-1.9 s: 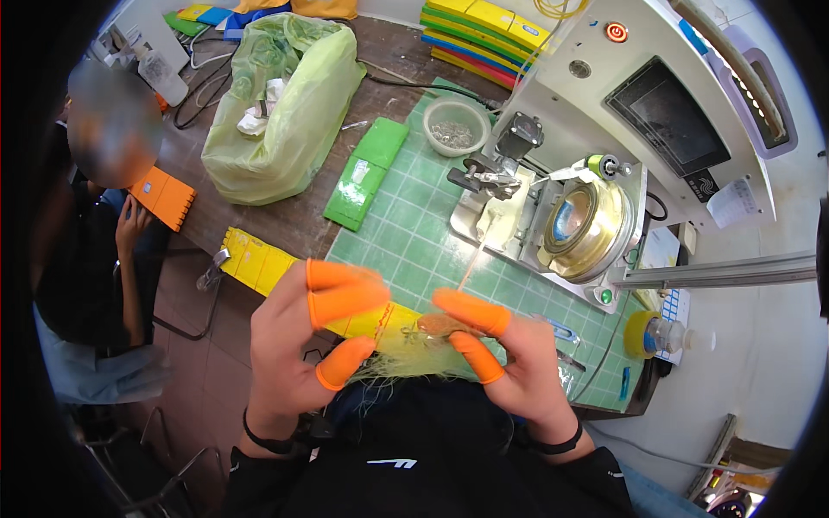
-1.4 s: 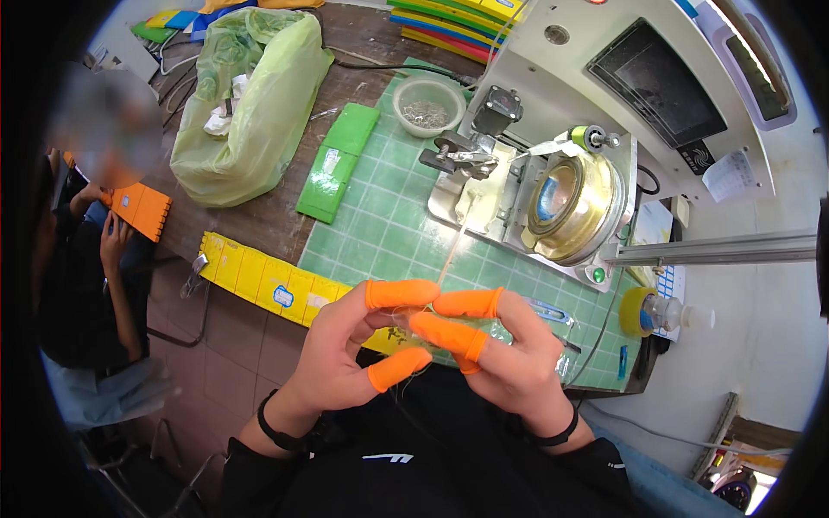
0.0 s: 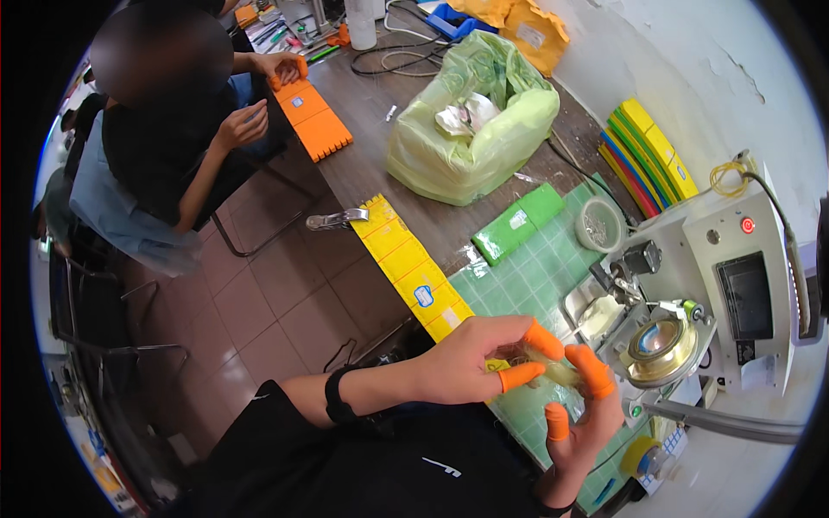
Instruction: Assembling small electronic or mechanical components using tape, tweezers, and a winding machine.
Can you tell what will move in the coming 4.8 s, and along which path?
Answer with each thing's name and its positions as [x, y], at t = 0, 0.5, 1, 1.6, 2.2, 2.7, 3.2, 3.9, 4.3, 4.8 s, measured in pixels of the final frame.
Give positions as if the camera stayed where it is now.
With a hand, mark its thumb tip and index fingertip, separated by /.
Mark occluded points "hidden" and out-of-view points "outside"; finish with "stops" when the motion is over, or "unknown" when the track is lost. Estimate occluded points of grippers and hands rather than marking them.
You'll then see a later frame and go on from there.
crumpled wad of used tape with fibres: [551, 370] [547, 369] [514, 356] hidden hidden hidden hidden hidden hidden hidden
roll of yellowish clear packing tape: [639, 456] [639, 456] [639, 456] [639, 456] [639, 456] [643, 455] [713, 503] [515, 361] [513, 364] [520, 316]
left hand: [531, 376]/[552, 355] [537, 375]/[560, 348] [533, 363]/[549, 347] [461, 124]/[464, 121] unknown
right hand: [543, 387]/[576, 357] [547, 384]/[571, 359] [538, 393]/[555, 376] [559, 404]/[575, 391] [616, 455]/[630, 449] [624, 456]/[658, 471] [695, 511]/outside [500, 404]/[550, 338] [544, 358]/[554, 329] [503, 396]/[570, 304]

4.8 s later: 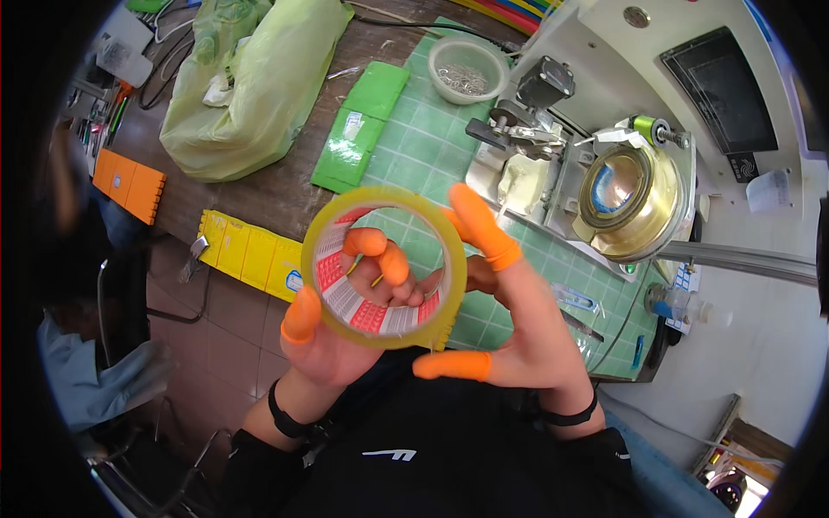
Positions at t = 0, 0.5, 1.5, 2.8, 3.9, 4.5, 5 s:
roll of yellowish clear packing tape: [383, 268] [417, 244] [434, 321] [411, 309] [285, 362] [153, 399] [235, 368]
left hand: [260, 308]/[374, 234] [363, 305]/[436, 250] [465, 371]/[440, 287] [438, 368]/[425, 294] [269, 414]/[233, 312] [147, 420]/[128, 381] [256, 444]/[171, 371]
right hand: [427, 369]/[452, 207] [449, 315]/[512, 209] [487, 333]/[491, 321] [437, 313]/[483, 317] unknown

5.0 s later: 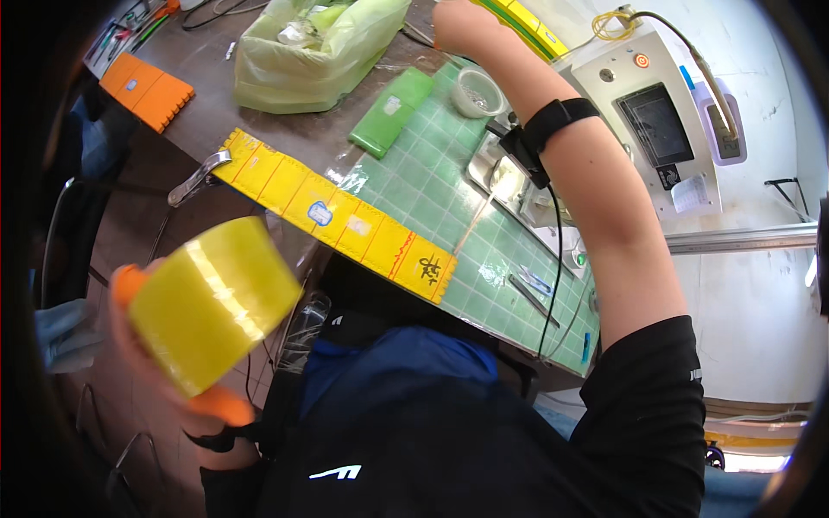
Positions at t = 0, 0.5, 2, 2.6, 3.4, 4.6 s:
roll of yellowish clear packing tape: [214, 306] [255, 281] [285, 300] [283, 293] [284, 286] [291, 262]
left hand: [222, 408]/[136, 289] [293, 370]/[220, 274] [320, 350]/[270, 306] [319, 334]/[277, 296] [322, 317]/[281, 287] [305, 263]/[283, 245]
right hand: [429, 46]/[434, 36] [425, 55]/[428, 48] [420, 66]/[420, 57] [418, 71]/[417, 61] [430, 50]/[436, 40] [557, 323]/[536, 314]

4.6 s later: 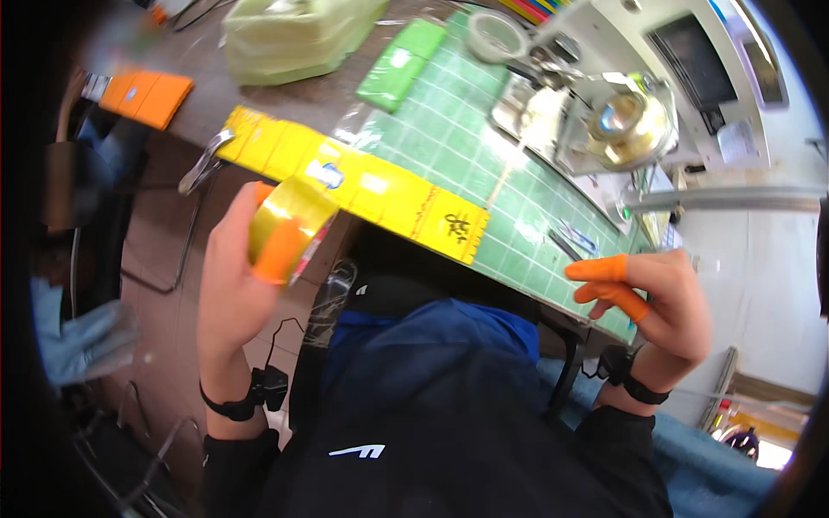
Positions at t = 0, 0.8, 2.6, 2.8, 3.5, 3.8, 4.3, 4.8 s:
roll of yellowish clear packing tape: [293, 232] [315, 198] [325, 188] stops
slim dark craft knife: [569, 250] [563, 262] [429, 113] [429, 110] [420, 115] [432, 111] [420, 121] [450, 131]
left hand: [306, 231]/[283, 214] [327, 140]/[338, 141] [350, 168]/[338, 156] [351, 169]/[342, 152] [352, 166]/[334, 158] [352, 165]/[336, 158] [359, 164]/[338, 153] [344, 165]/[335, 158]
right hand: [600, 283]/[575, 272] [580, 279]/[585, 264] [408, 118]/[395, 93] [407, 116]/[397, 91] [402, 121]/[382, 97] [411, 117]/[400, 92] [406, 129]/[388, 106] [434, 137]/[420, 115]

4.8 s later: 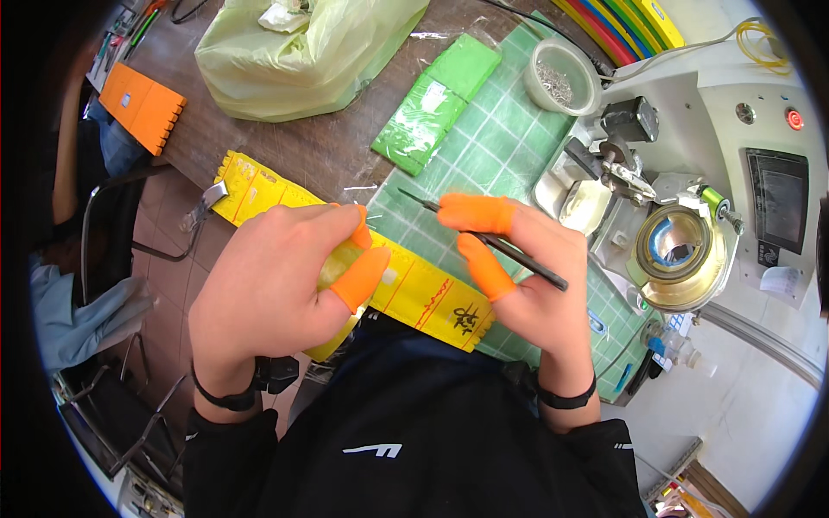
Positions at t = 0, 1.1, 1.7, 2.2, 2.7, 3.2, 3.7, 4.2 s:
roll of yellowish clear packing tape: [337, 285] [304, 325] [429, 436] [466, 452] [456, 406] [458, 410] [459, 402] [459, 399]
slim dark craft knife: [487, 238] [566, 324] [571, 394] stops
left hand: [359, 266]/[351, 241] [325, 330]/[321, 281] [445, 460]/[461, 451] [463, 456]/[493, 442] [460, 399]/[465, 383] [451, 379]/[466, 386] [458, 404]/[474, 394] [459, 387]/[465, 381]
right hand: [466, 244]/[455, 220] [581, 335]/[591, 315] [508, 397]/[494, 389] [496, 469]/[493, 460] [488, 388]/[486, 379] [497, 404]/[482, 381] [485, 378]/[486, 367] [481, 397]/[488, 384]

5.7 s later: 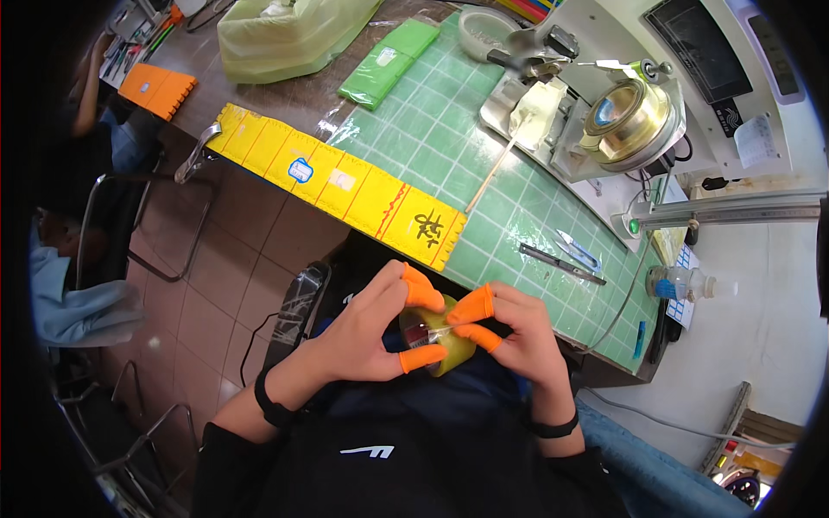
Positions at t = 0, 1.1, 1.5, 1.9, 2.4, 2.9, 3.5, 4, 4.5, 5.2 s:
roll of yellowish clear packing tape: [438, 335] [460, 369] [461, 359] [457, 353] [451, 356] [445, 356] [439, 343] [457, 350] [449, 351] [447, 354]
left hand: [438, 355]/[436, 322] [459, 368]/[448, 353] [449, 373]/[465, 351] [450, 375]/[475, 356] [453, 371]/[467, 341] [445, 352]/[455, 332] [440, 384]/[462, 361] [448, 361]/[454, 340] [448, 374]/[459, 347] [448, 366]/[455, 330]
right hand: [462, 337]/[455, 314] [481, 355]/[477, 337] [478, 373]/[477, 321] [451, 389]/[460, 300] [449, 389]/[461, 286] [443, 390]/[445, 295] [446, 382]/[455, 287] [441, 377]/[450, 285] [480, 354]/[473, 313] [487, 351]/[481, 341]

